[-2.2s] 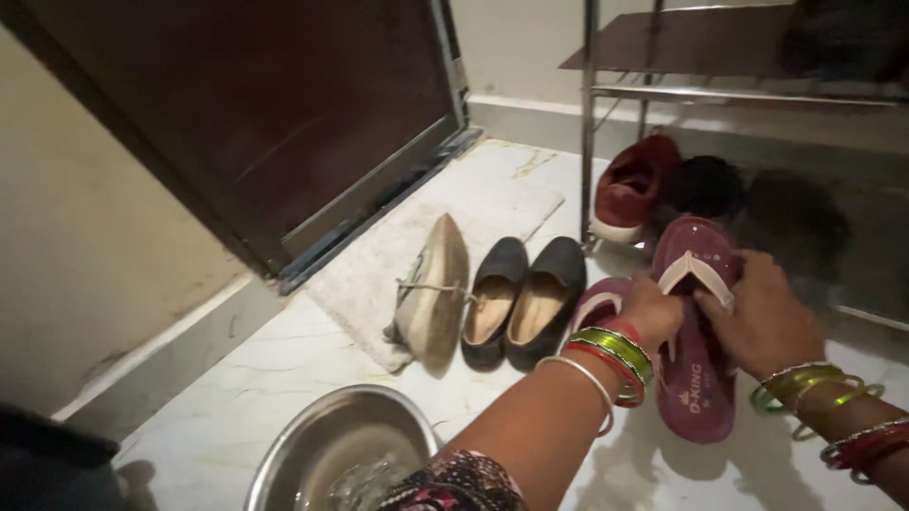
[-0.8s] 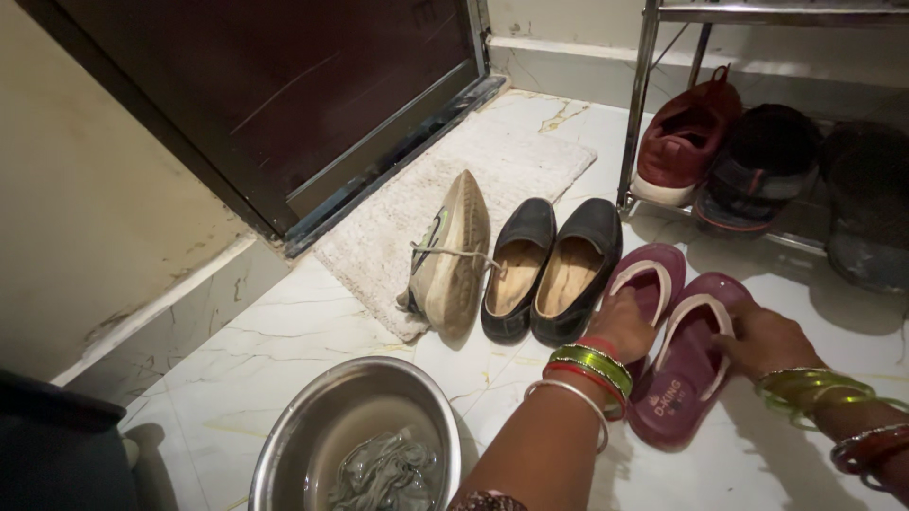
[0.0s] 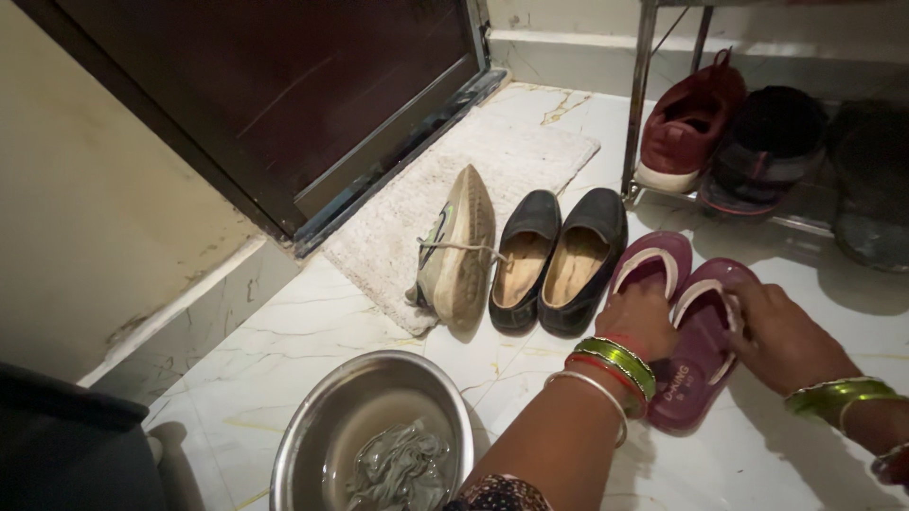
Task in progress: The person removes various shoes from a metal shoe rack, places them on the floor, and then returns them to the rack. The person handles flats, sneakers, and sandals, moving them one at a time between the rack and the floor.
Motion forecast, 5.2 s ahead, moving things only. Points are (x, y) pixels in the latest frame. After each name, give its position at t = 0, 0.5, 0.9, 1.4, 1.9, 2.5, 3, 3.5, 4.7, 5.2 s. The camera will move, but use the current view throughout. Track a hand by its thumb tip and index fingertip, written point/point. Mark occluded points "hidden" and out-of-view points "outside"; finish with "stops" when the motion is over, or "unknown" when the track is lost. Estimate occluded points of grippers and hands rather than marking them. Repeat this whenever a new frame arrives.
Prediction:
purple flip-flop with cream straps: (700, 345) (700, 327) stops
left hand: (671, 331)/(655, 295) (714, 268)/(702, 228) (803, 230)/(814, 168) outside outside outside outside outside outside outside
right hand: (723, 340)/(727, 280) (715, 274)/(708, 233) (811, 239)/(820, 184) outside outside outside outside outside outside outside

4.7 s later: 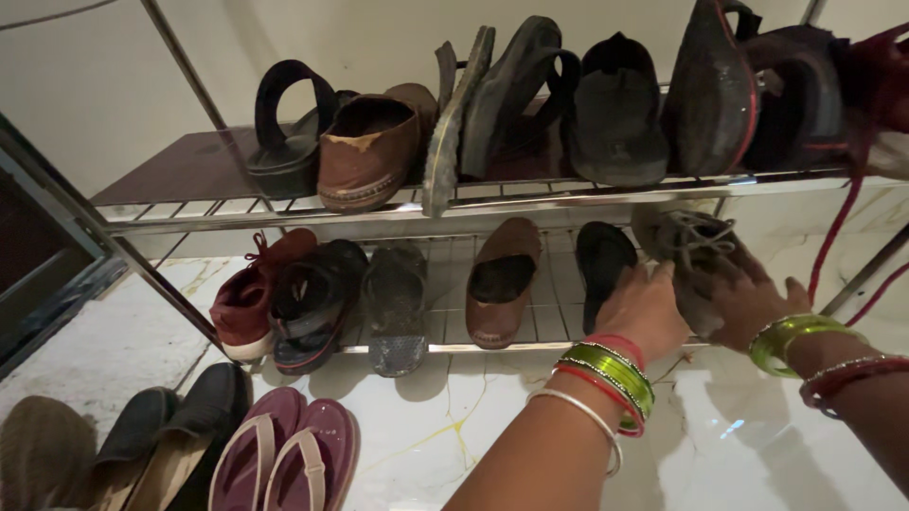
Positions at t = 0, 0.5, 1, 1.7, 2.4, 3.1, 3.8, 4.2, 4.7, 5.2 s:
beige lace-up sneaker (right foot): (699, 263) (707, 266) (686, 269) (531, 299) (354, 365) (152, 430) (40, 467) outside (103, 423) (173, 395)
beige lace-up sneaker (left foot): (45, 457) (45, 457) (45, 457) (45, 457) (45, 457) (45, 457) (45, 457) (45, 457) (37, 493) outside
left hand: (673, 321)/(669, 262) (695, 336)/(689, 288) (688, 293)/(669, 283) (560, 258)/(563, 263) (370, 322)/(364, 315) (180, 361)/(183, 355) (5, 436)/(22, 429) outside outside outside
right hand: (708, 341)/(704, 274) (733, 328)/(707, 281) (689, 329)/(691, 318) (501, 354)/(515, 336) (380, 353)/(366, 330) (207, 368)/(178, 339) (93, 417)/(149, 417) (75, 422)/(137, 397) (137, 400)/(190, 357) (196, 373)/(221, 363)

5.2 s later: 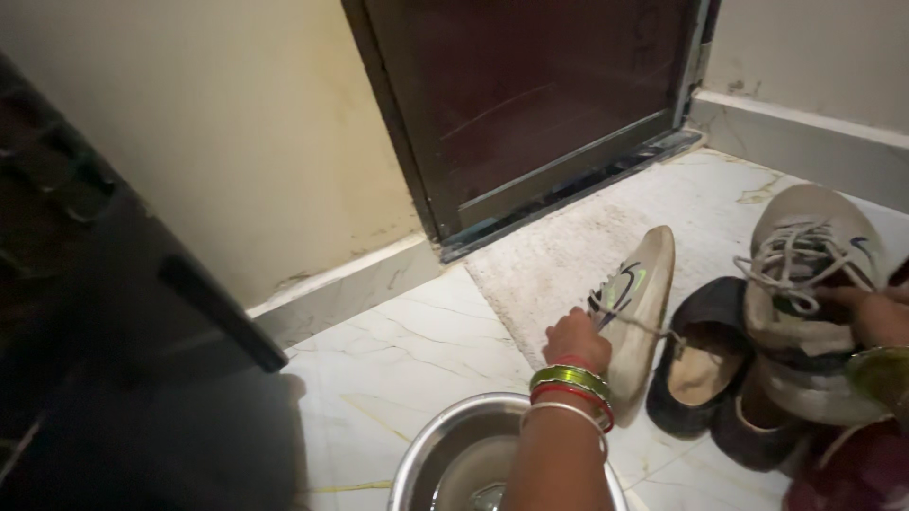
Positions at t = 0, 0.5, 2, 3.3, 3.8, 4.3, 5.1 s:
beige lace-up sneaker (right foot): (814, 301) (831, 335) (843, 351) (822, 314) (828, 315) stops
beige lace-up sneaker (left foot): (632, 315) (680, 309) (720, 332) (723, 342) (720, 344) (724, 348) (718, 344)
left hand: (597, 339)/(586, 323) (694, 329)/(680, 310) (762, 356)/(741, 354) (737, 346)/(684, 284) (751, 336)/(688, 272) (737, 304)/(689, 263) (763, 303)/(704, 264)
right hand: (812, 288)/(825, 291) (838, 320)/(856, 334) (891, 352)/outside (834, 309)/(899, 304) (843, 311)/(877, 296) (858, 302)/(889, 288) (863, 300)/(895, 275)

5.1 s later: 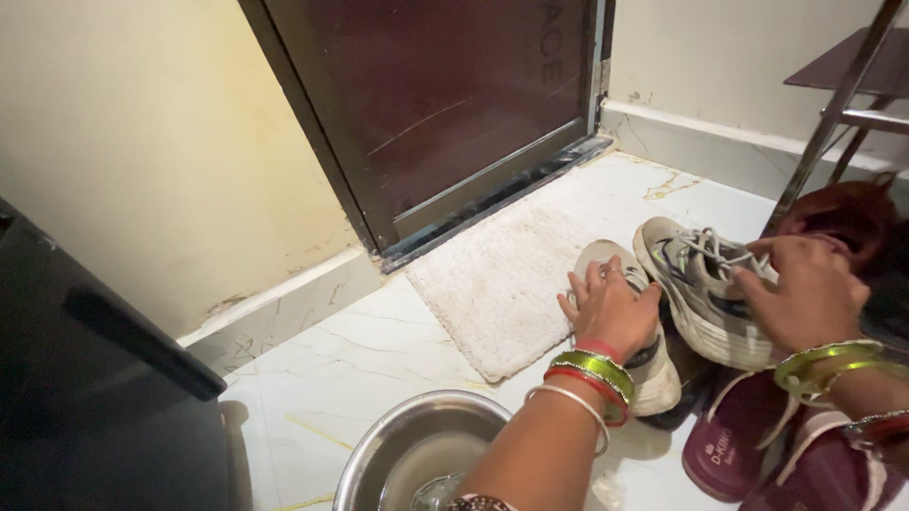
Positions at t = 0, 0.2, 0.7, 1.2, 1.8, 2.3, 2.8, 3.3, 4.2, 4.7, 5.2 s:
beige lace-up sneaker (right foot): (703, 291) (704, 290) (725, 284) stops
beige lace-up sneaker (left foot): (625, 326) (623, 328) (612, 312) stops
left hand: (655, 287)/(609, 257) (669, 275)/(621, 243) (756, 242)/(705, 206) (870, 234)/(809, 192) outside outside outside outside outside outside outside
right hand: (733, 276)/(755, 252) (743, 275)/(762, 249) (793, 269)/(817, 235) outside outside outside outside outside outside outside outside

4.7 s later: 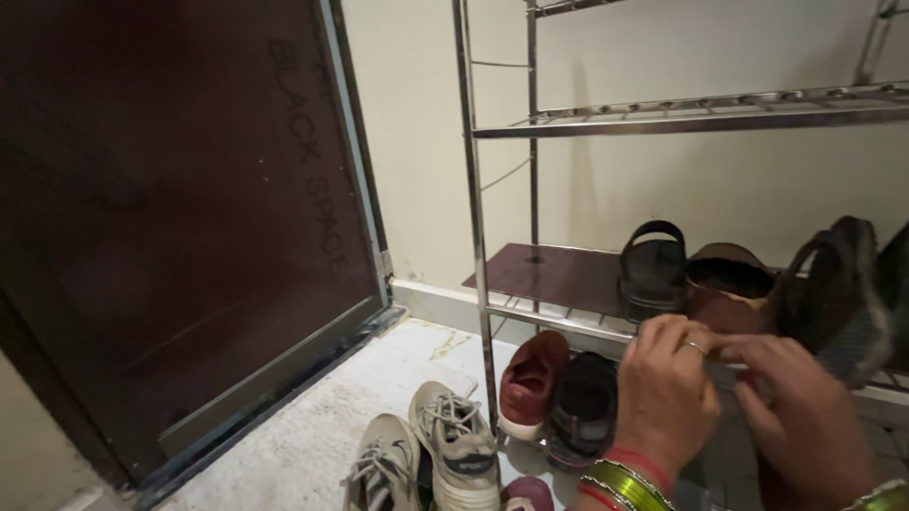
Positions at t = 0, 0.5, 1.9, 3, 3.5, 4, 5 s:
black slide sandal: (653, 271) (647, 269) (660, 264) (578, 348) (598, 456) outside outside
left hand: (700, 372)/(708, 349) (669, 318)/(647, 284) (621, 316)/(627, 304) (551, 354)/(534, 309) (572, 445)/(565, 414) outside/(617, 500) outside
right hand: (734, 384)/(726, 348) (679, 301)/(671, 271) (662, 276)/(685, 240) (599, 410)/(587, 354) (602, 468)/(641, 393) outside/(662, 497) outside

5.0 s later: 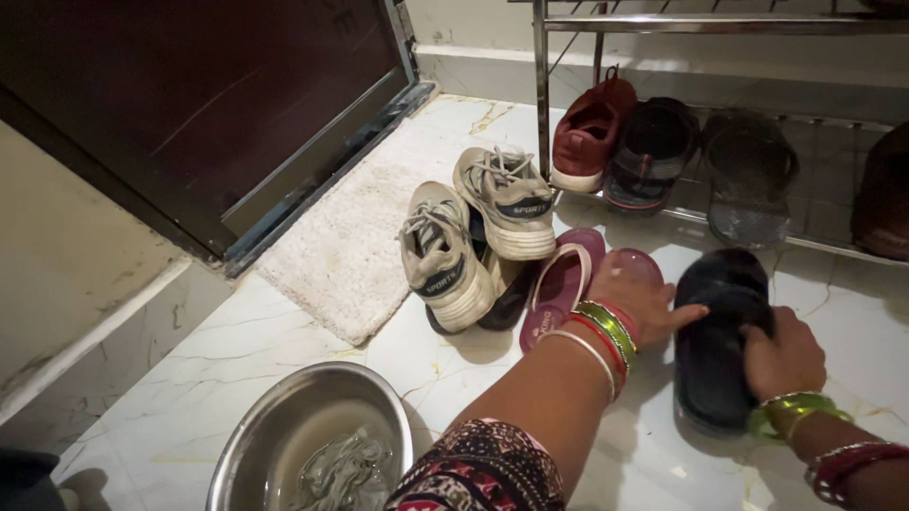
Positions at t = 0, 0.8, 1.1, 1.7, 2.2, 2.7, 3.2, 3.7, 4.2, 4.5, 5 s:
black slide sandal: (721, 341) (706, 345) (700, 346) (768, 306) stops
left hand: (689, 320)/(691, 301) (650, 309)/(652, 292) (652, 311)/(655, 293) (738, 230)/(756, 177) (837, 105)/(873, 16) outside outside outside outside outside outside
right hand: (745, 325)/(761, 318) (712, 343)/(758, 307) (707, 338)/(725, 286) (744, 246)/(745, 193) (807, 151)/(808, 95) outside outside outside outside outside outside

